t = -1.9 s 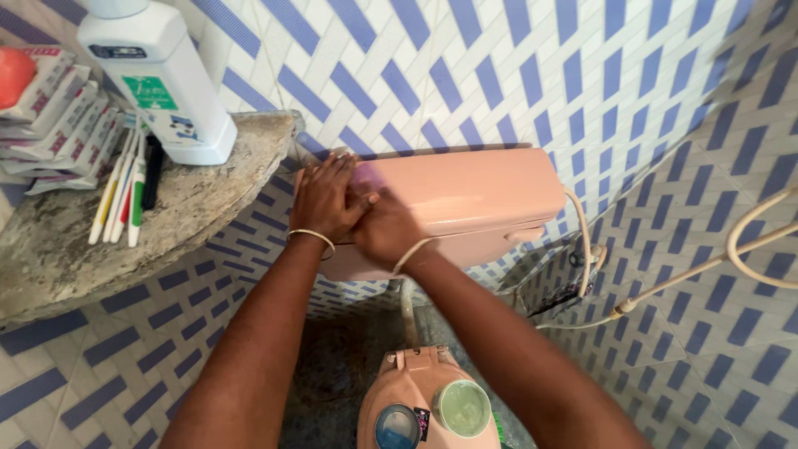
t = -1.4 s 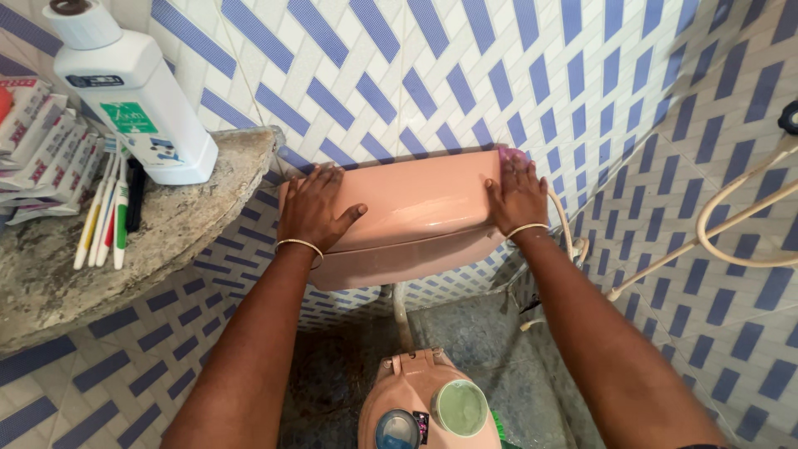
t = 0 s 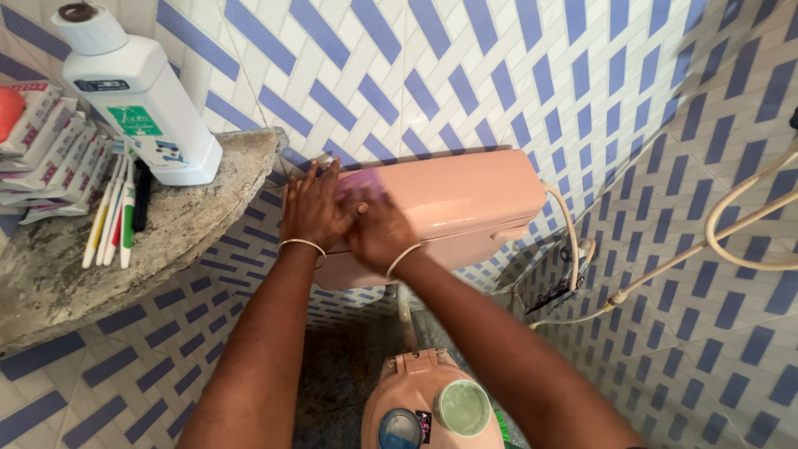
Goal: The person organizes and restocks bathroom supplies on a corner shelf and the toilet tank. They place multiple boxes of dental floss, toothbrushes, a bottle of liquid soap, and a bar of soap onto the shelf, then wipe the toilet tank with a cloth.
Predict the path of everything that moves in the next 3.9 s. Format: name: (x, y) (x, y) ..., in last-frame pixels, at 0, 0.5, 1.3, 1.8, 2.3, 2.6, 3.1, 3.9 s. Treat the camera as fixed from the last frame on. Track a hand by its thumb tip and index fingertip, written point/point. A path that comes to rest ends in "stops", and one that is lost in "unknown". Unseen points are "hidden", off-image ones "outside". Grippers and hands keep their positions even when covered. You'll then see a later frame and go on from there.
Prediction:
purple cloth: (359, 186) (512, 159) (446, 169) (435, 180) (449, 161) (518, 163) (363, 202) (422, 194)
right hand: (349, 228)/(352, 190) (465, 185)/(494, 157) (431, 199)/(431, 174) (416, 209)/(418, 184) (439, 187)/(437, 163) (503, 184)/(506, 166) (362, 241)/(360, 222) (433, 178)/(430, 173)

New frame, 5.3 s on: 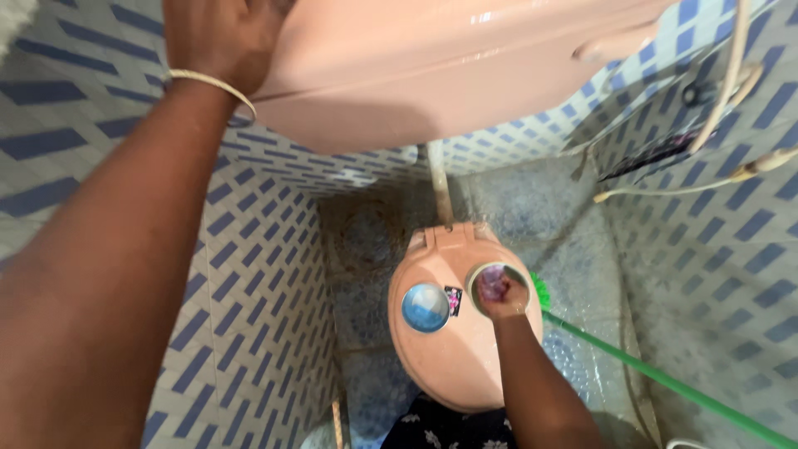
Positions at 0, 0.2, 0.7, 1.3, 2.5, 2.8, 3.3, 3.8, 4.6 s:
purple cloth: (494, 284) (501, 266) outside outside (319, 3) outside (614, 22) (603, 36) hidden
right hand: (502, 276)/(498, 269) (516, 261)/(508, 253) outside (361, 5)/outside (340, 31)/outside (410, 10)/outside (573, 38)/(637, 14) (608, 53)/(630, 32) (316, 115)/(305, 107)

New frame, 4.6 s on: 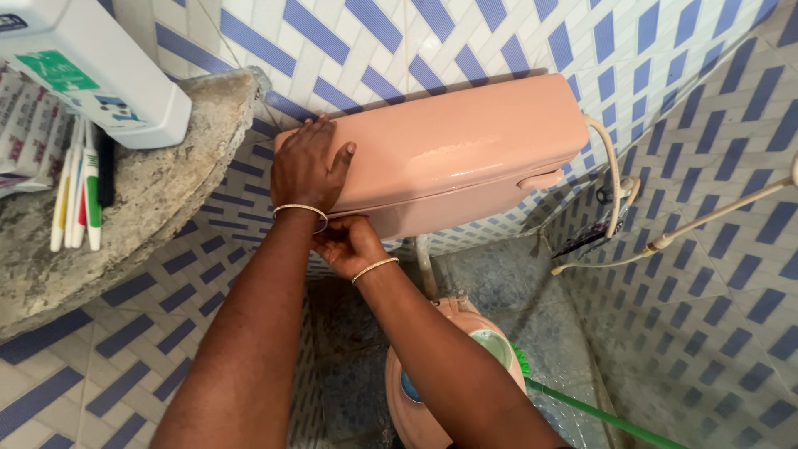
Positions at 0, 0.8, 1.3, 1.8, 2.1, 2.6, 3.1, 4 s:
purple cloth: hidden (451, 226) (475, 196) (521, 137) (414, 137) (532, 97) (449, 121) (457, 103)
left hand: (350, 142)/(330, 121) (345, 147)/(324, 126) (343, 150)/(322, 129) (347, 140)/(328, 119) (342, 139)/(325, 119) (337, 138)/(323, 119) (336, 144)/(324, 121) (330, 144)/(322, 122)
right hand: (336, 223)/(328, 217) (440, 231)/(441, 228) (324, 248)/(320, 254) (498, 155)/(509, 128) (351, 189)/(377, 132) (481, 118)/(530, 76) (405, 160)/(433, 106) (416, 134)/(440, 88)

